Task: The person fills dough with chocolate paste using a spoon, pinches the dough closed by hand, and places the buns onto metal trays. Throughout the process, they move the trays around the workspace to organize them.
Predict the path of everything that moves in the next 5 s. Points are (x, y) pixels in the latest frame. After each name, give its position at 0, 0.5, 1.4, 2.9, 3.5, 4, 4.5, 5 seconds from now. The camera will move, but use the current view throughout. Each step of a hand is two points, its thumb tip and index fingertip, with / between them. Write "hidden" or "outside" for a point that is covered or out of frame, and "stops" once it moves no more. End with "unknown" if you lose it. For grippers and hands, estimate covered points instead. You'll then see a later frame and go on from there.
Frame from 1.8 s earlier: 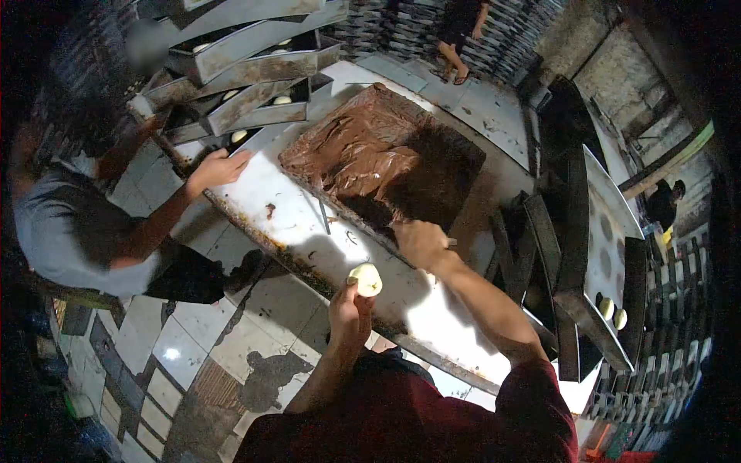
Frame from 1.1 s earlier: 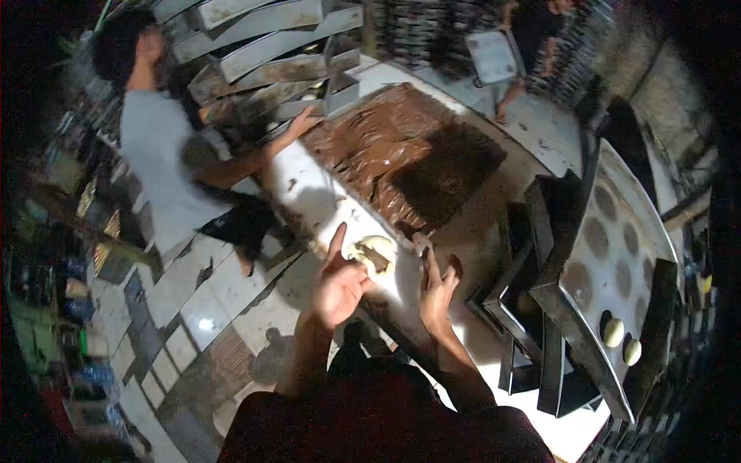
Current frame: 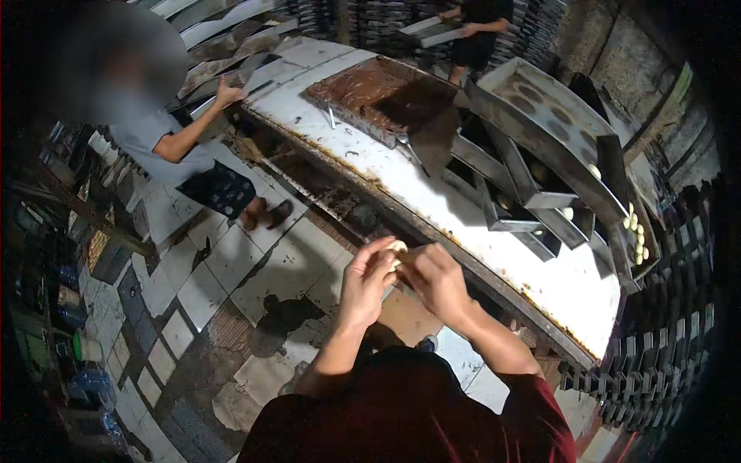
metal spoon: (412, 154) (412, 154) (412, 154) (412, 154) (412, 154) (412, 154) (409, 150) (384, 116)
pale dough ball: (396, 252) (547, 293) (531, 228) (514, 114) stops
pale dough ball: hidden hidden hidden (635, 227) (631, 220) (487, 196) (403, 201) (379, 137)
left hand: (390, 254)/(391, 239) (563, 298)/(564, 284) (527, 212)/(541, 206) (564, 299)/(563, 298) (575, 259)/(566, 246) (463, 188)/(479, 191) (401, 206)/(402, 200) (378, 141)/(382, 133)
right hand: (405, 270)/(411, 262) (567, 314)/(575, 305) (534, 242)/(549, 214) (630, 220)/(632, 225) (625, 236)/(629, 235) (484, 250)/(485, 243) (415, 155)/(420, 149) (387, 104)/(383, 99)

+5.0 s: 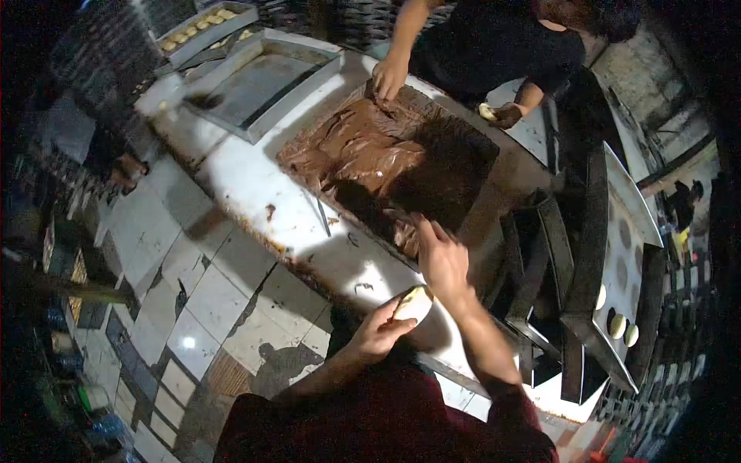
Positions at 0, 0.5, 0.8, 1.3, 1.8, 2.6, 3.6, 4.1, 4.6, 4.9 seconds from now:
metal spoon: (408, 222) (402, 245) (432, 272) (436, 284) stops
pale dough ball: (412, 306) (379, 251) (363, 241) (399, 359) (397, 410) (548, 447) (624, 407) (637, 296) stops
pale dough ball: hidden hidden hidden hidden hidden hidden hidden hidden (628, 277) (634, 297)
left hand: (413, 318)/(415, 292) (350, 233)/(368, 232) (338, 241)/(352, 225) (404, 368)/(389, 333) (400, 431)/(396, 416) outside/(563, 458) (630, 426)/(640, 402) (614, 433)/(627, 413) (576, 414)/(568, 405) (569, 425)/(561, 415)
right hand: (425, 241)/(419, 225) (414, 252)/(411, 248) (430, 288)/(432, 274) (415, 359)/(406, 355) (414, 439)/(418, 435) outside/(558, 462) (619, 438)/(627, 422) (654, 301)/(660, 275) (631, 278)/(635, 276) (636, 292)/(638, 291)

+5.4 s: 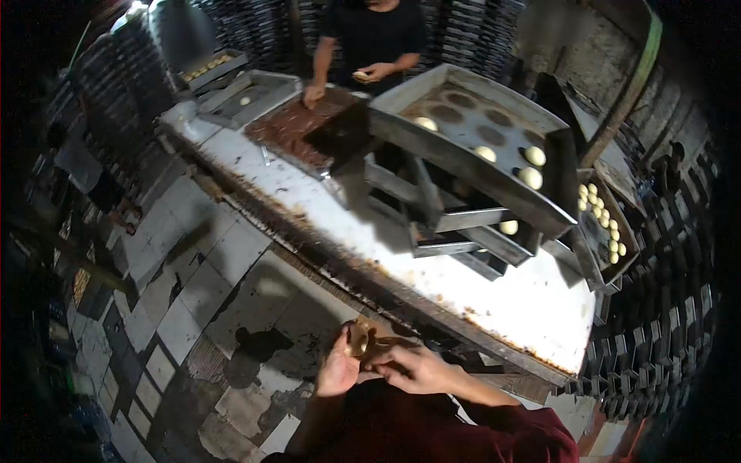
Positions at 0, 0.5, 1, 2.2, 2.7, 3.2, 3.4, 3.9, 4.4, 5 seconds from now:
metal spoon: (335, 189) (332, 188) (314, 179) (326, 179) (329, 187) stops
pale dough ball: (358, 339) (292, 284) (314, 218) (285, 157) (267, 217) (290, 255) (327, 277) (483, 307) (514, 294) (509, 190)
left hand: (347, 328)/(365, 323) (269, 276)/(290, 271) (316, 218)/(315, 208) (271, 148)/(271, 140) (258, 208)/(267, 199) (274, 245)/(280, 233) (315, 276)/(320, 259) (494, 303)/(502, 296) (526, 287)/(532, 274) (433, 204)/(479, 212)
right hand: (384, 368)/(380, 358) (317, 197)/(328, 188) (308, 172)/(303, 163) (322, 183)/(321, 166) (258, 212)/(262, 202) (279, 267)/(279, 257) (321, 272)/(330, 268) (491, 313)/(499, 305) (533, 287)/(544, 283) (526, 53)/(532, 55)

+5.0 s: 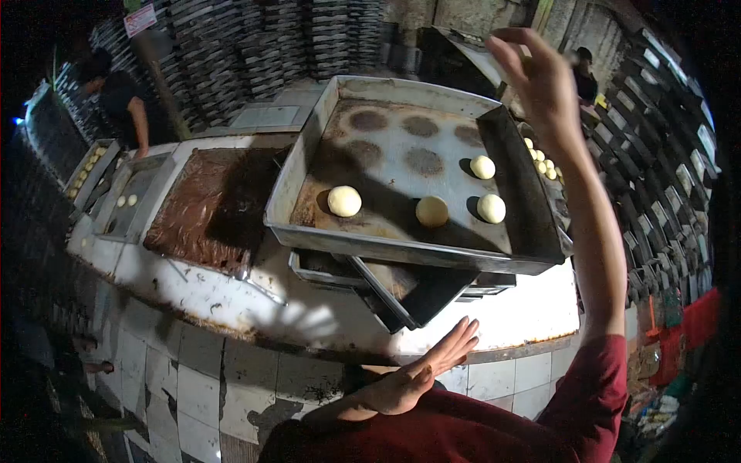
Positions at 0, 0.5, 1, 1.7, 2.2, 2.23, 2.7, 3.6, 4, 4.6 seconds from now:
metal spoon: (258, 286) (258, 286) (258, 286) (258, 286) (245, 274) (243, 270) (210, 246) (251, 274) (265, 275) (265, 275)
pale dough ball: (468, 234) (427, 150) stops
pale dough ball: hidden (582, 192) (568, 207) (359, 429) (291, 391) (281, 385) (253, 318) (178, 271) (216, 321) (279, 399)
left hand: (422, 372)/(463, 317) (462, 372)/(490, 345) (515, 332)/(511, 319) (337, 449)/(351, 429) (293, 404)/(284, 396) (285, 397)/(278, 390) (229, 321)/(231, 306) (145, 268)/(155, 256) (190, 311)/(181, 282) (262, 411)/(261, 396)
right hand: (485, 66)/(489, 62) (555, 75)/(543, 81) (566, 197)/(569, 195) (344, 432)/(339, 429) (245, 296)/(248, 277) (244, 292)/(247, 274) (218, 257)/(207, 243) (251, 290)/(230, 269) (224, 291)/(221, 287) (272, 417)/(269, 407)

